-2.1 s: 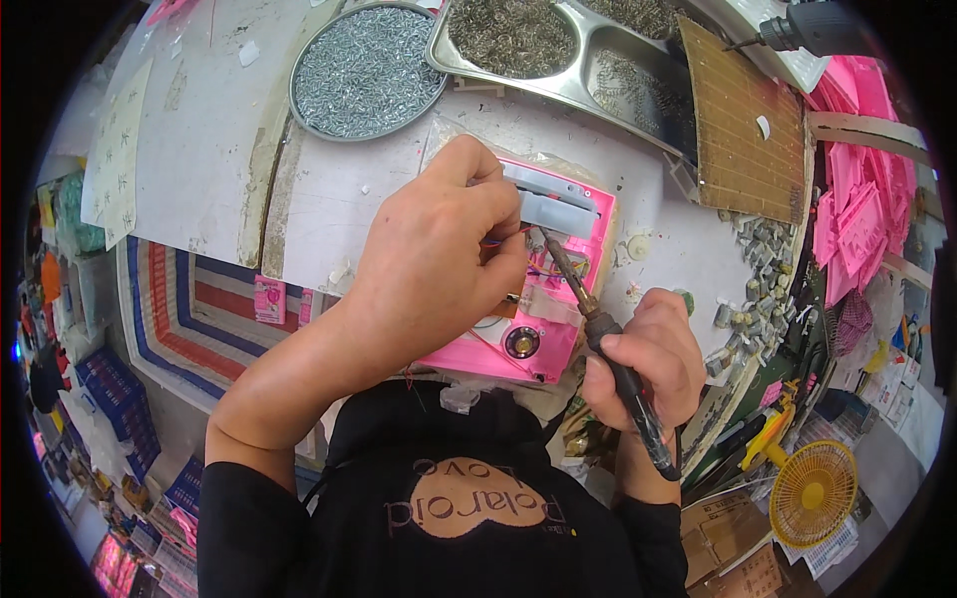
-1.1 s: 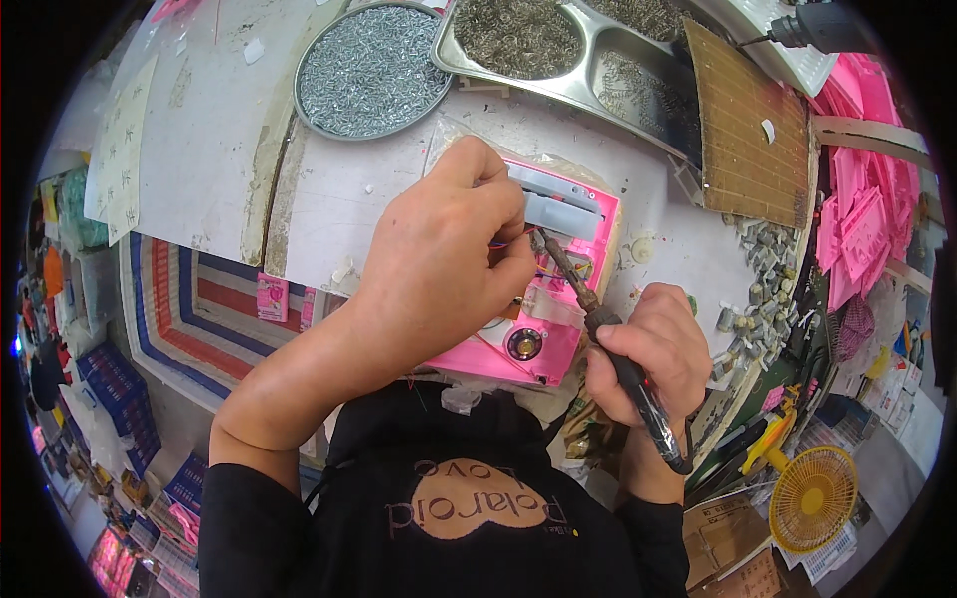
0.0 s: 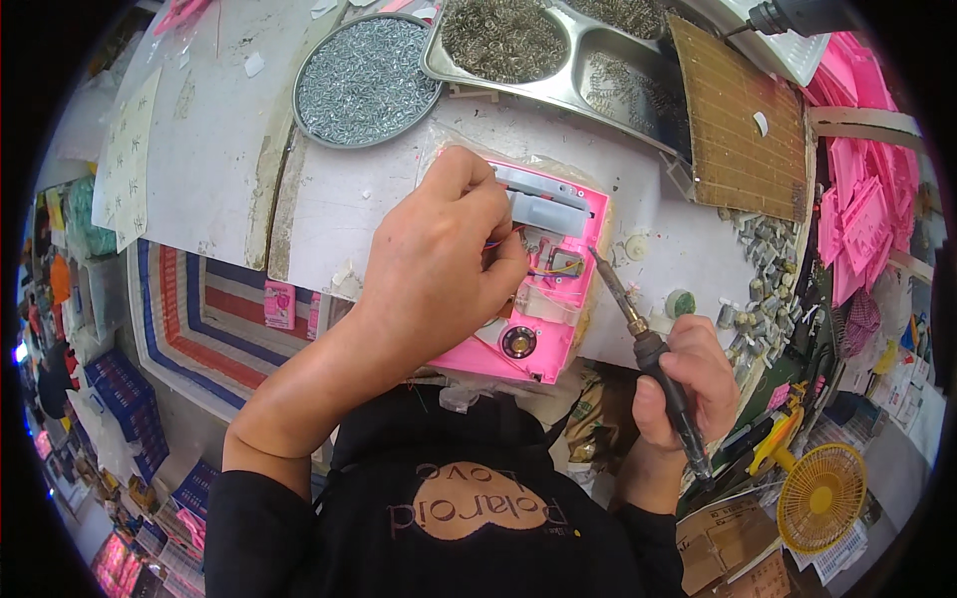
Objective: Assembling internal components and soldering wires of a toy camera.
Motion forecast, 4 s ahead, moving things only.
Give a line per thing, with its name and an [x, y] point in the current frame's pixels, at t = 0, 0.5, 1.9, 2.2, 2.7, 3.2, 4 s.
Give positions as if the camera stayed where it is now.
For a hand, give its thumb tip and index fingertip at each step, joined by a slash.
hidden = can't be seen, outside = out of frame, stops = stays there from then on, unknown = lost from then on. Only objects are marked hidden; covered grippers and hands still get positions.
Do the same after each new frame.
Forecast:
soldering iron: [652, 354] [683, 365] [604, 398] [601, 392] [604, 396] [601, 395] [624, 401]
left hand: [502, 236]/[492, 233] [541, 308]/[548, 296] [505, 325]/[514, 315] stops
right hand: [630, 379]/[668, 359] [662, 384]/[701, 366] [592, 414]/[608, 395] [589, 409]/[604, 391] [592, 412]/[609, 394] [589, 410]/[606, 394] [614, 417]/[632, 398]

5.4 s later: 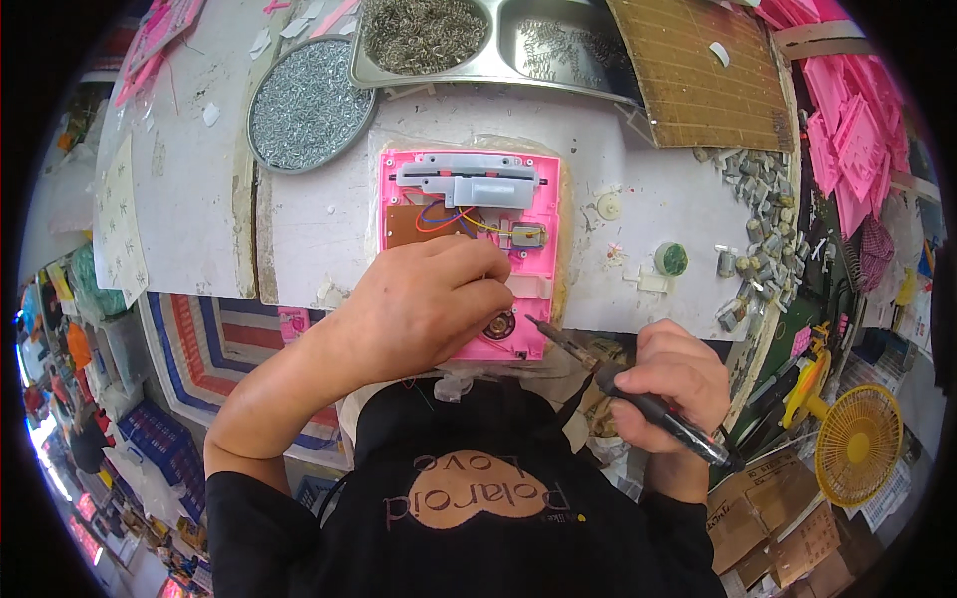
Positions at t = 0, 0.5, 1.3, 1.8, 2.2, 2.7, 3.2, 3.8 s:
soldering iron: [615, 380] [592, 373] [625, 375] [654, 371] [696, 368] [847, 387] hidden hidden
left hand: [488, 313]/[498, 300] [486, 310]/[491, 302] [482, 315]/[486, 302] [473, 338]/[506, 326] [482, 351]/[497, 317] [441, 324]/[452, 291] [426, 291]/[433, 279] [487, 263]/[510, 233]
right hand: [606, 399]/[620, 378] [587, 392]/[596, 370] [616, 395]/[635, 372] [642, 391]/[668, 366] [690, 393]/[714, 368] [852, 391]/[855, 389] [814, 314]/[810, 294] [535, 242]/[561, 244]

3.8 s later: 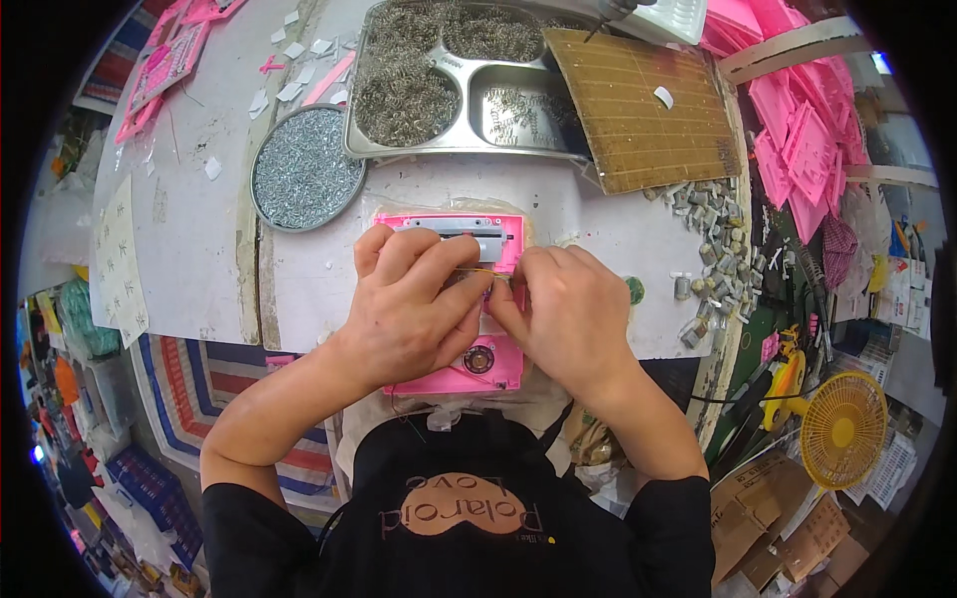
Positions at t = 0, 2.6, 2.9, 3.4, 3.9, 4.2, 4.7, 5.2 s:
left hand: [466, 308]/[484, 281] [436, 345]/[391, 255] [430, 327]/[383, 233] [412, 348]/[383, 281] [312, 190]/[306, 185] [291, 185]/[288, 185] [395, 250]/[375, 257] [399, 254]/[365, 258]
right hand: [506, 287]/[528, 287] [529, 353]/[577, 276] [516, 331]/[536, 263] [504, 359]/[496, 288] [335, 162]/[333, 154] [321, 153]/[331, 145] [506, 200]/[514, 193] [535, 283]/[548, 273]

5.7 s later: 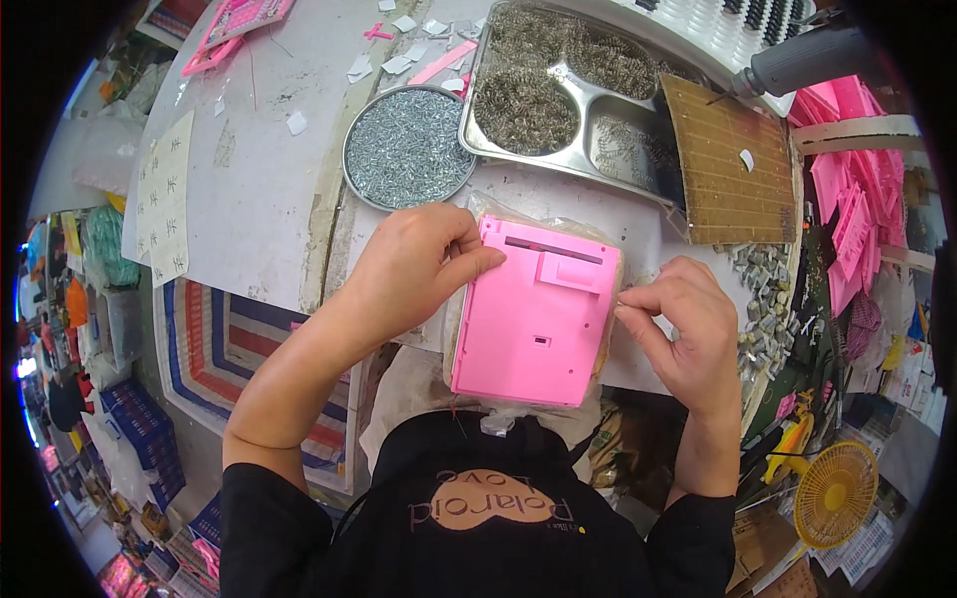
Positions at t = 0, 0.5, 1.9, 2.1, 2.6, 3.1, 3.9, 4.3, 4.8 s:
gray electric screwdriver: [810, 60] [810, 60] [810, 60] [810, 60] [810, 60] [810, 60] [810, 60] [761, 40] [807, 488]
left hand: [495, 259]/[461, 255] [524, 305]/[498, 286] [564, 330]/[577, 320] [516, 286]/[529, 274] [379, 156]/[372, 155] [377, 153]/[366, 155] [493, 376]/[492, 371] [531, 375]/[542, 369] [539, 385]/[550, 374]
right hand: [620, 312]/[634, 303] [606, 351]/[623, 342] [596, 255]/[598, 244] [629, 238]/[632, 225] [428, 142]/[434, 132] [534, 216]/[547, 213] [586, 381]/[595, 348] unknown

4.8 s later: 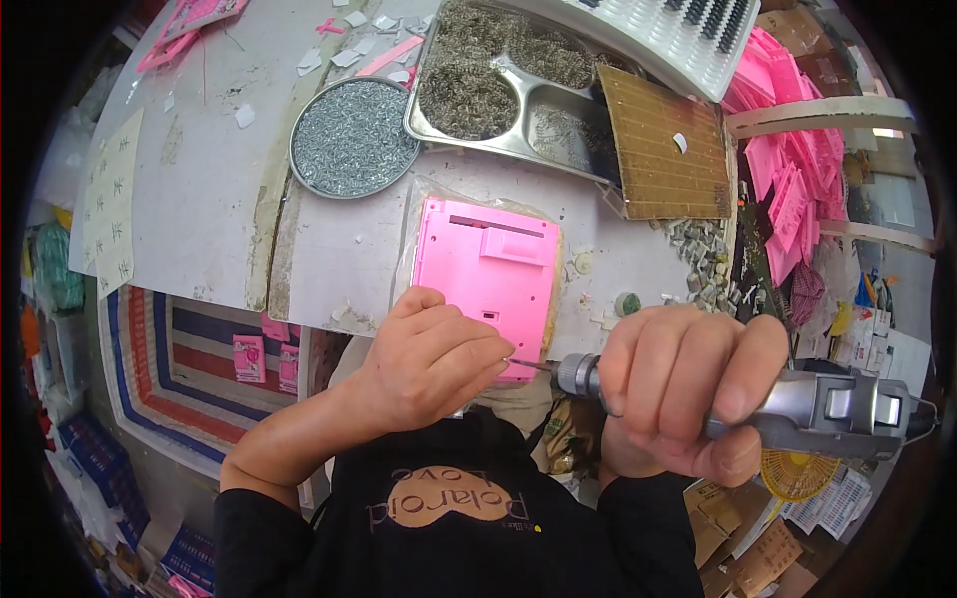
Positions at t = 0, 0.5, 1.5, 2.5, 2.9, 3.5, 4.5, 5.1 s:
gray electric screwdriver: [778, 407] [745, 413] [621, 443] [687, 206] [698, 165] [448, 91] [535, 174] [413, 238]
left hand: [490, 361]/[500, 347] [492, 367]/[504, 353] [474, 345]/[470, 337] [474, 355]/[472, 344] [479, 351]/[475, 336] [456, 330]/[444, 300] [357, 157]/[357, 157] [415, 299]/[407, 287]
right hand: [740, 474]/[733, 402] [681, 483]/[681, 423] [536, 449]/[554, 418] [612, 228]/[627, 229] [676, 241]/[657, 196] [657, 350]/[601, 285] [438, 229]/[476, 216] [556, 379]/[499, 277]

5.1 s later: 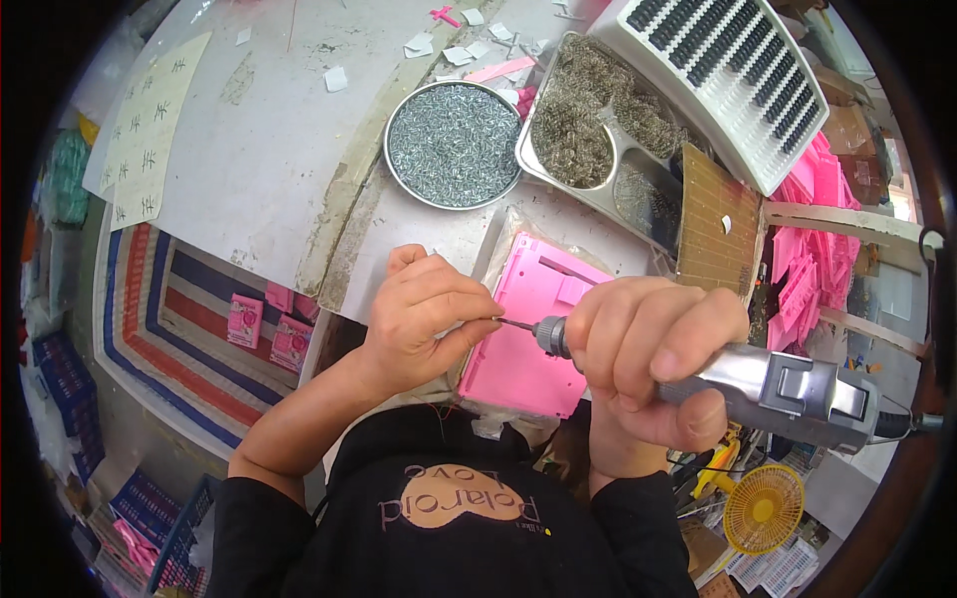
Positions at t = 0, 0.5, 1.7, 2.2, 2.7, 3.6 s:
pink plastic back cover: [531, 329] [531, 329] [531, 329] [531, 329] [543, 323] [175, 275]
gray electric screwdriver: [733, 381] [667, 436] [646, 497] [555, 526] [763, 422] [788, 469]
left hand: [488, 323]/[491, 313] [432, 313]/[426, 309] [478, 401]/[507, 373] [487, 378]/[510, 361] [523, 361]/[564, 344] [149, 262]/[141, 218]
right hand: [712, 447]/[673, 368] [554, 455]/[570, 407] [558, 518]/[567, 471] [456, 493]/[477, 473] [720, 405]/[722, 381] [792, 494]/[787, 450]

